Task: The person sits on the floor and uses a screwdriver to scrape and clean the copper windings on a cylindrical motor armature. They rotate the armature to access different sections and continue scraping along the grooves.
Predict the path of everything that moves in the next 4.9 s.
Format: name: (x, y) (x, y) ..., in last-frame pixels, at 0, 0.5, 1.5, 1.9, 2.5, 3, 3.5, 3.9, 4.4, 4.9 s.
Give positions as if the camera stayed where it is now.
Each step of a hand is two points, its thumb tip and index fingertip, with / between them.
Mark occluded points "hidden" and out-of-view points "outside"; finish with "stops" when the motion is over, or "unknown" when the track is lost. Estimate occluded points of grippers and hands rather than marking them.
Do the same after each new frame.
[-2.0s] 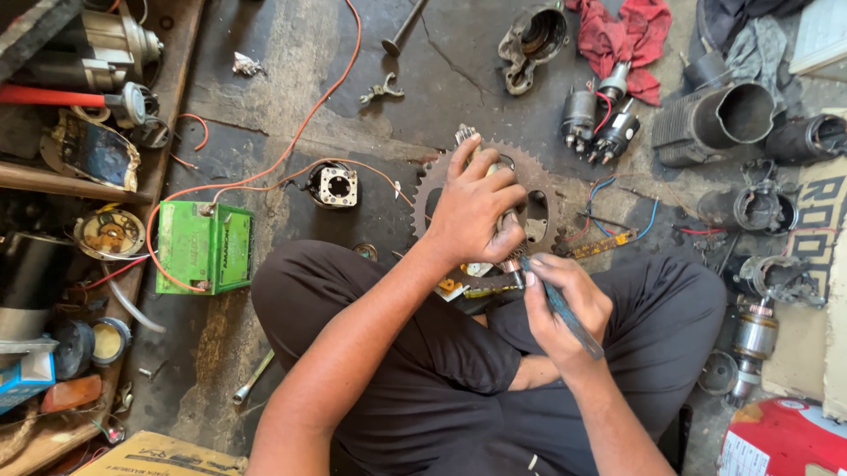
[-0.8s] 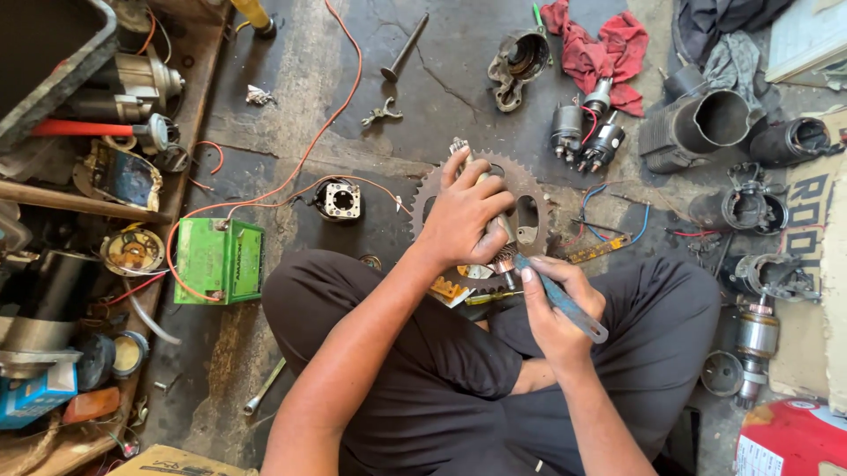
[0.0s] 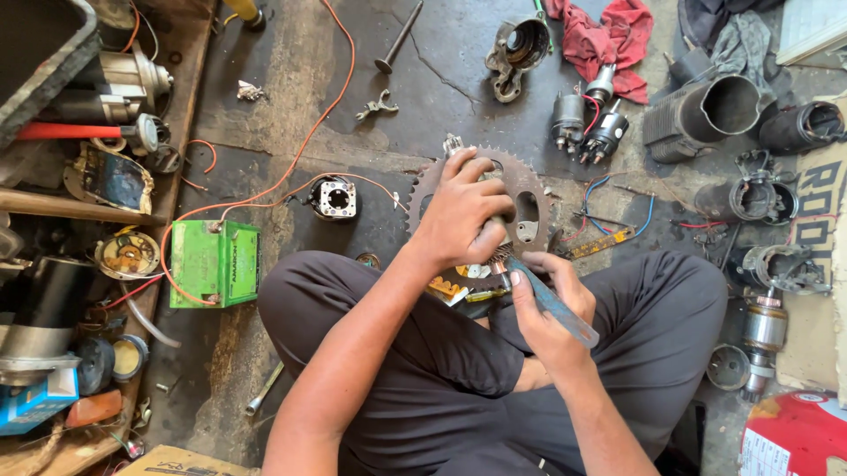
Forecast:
cylindrical motor armature: (483, 213) (484, 211) (495, 213) (496, 210) stops
flat blue scraping blade: (553, 304) (542, 312) (560, 321) (568, 302) (561, 306) (575, 286) (582, 304) (573, 309) (570, 319) (577, 289)
left hand: (499, 229)/(503, 215) (509, 227)/(505, 217) (524, 238)/(520, 215) (523, 236)/(519, 215) (525, 231)/(521, 206) (529, 230)/(527, 202) (527, 231)/(527, 206) (530, 231)/(530, 204) (532, 234)/(531, 206) (526, 227)/(530, 202)
right hand: (518, 272)/(530, 260) (517, 276)/(519, 264) (529, 281)/(529, 270) (534, 281)/(535, 276) (530, 270)/(530, 260) (538, 275)/(538, 269) (539, 267)/(540, 263) (537, 270)/(541, 262) (536, 272)/(541, 268) (537, 270)/(547, 271)

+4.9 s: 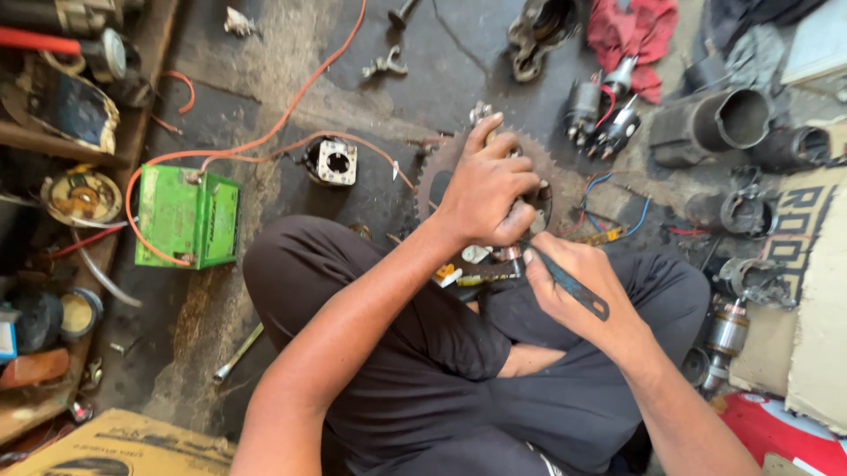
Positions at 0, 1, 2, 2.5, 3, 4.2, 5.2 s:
flat blue scraping blade: (568, 282) (573, 272) (571, 290) (569, 276) (572, 275) (599, 299) (558, 300)
left hand: (526, 215)/(532, 189) (527, 209)/(531, 187) (522, 216)/(523, 195) (519, 215)/(521, 195) (520, 216)/(523, 194) (521, 216)/(522, 193) (513, 214)/(512, 198)
right hand: (531, 260)/(540, 261) (532, 253)/(543, 255) (531, 260)/(537, 262) (532, 259)/(540, 264) (531, 255)/(540, 262) (565, 259)/(574, 247) (531, 276)/(539, 255)

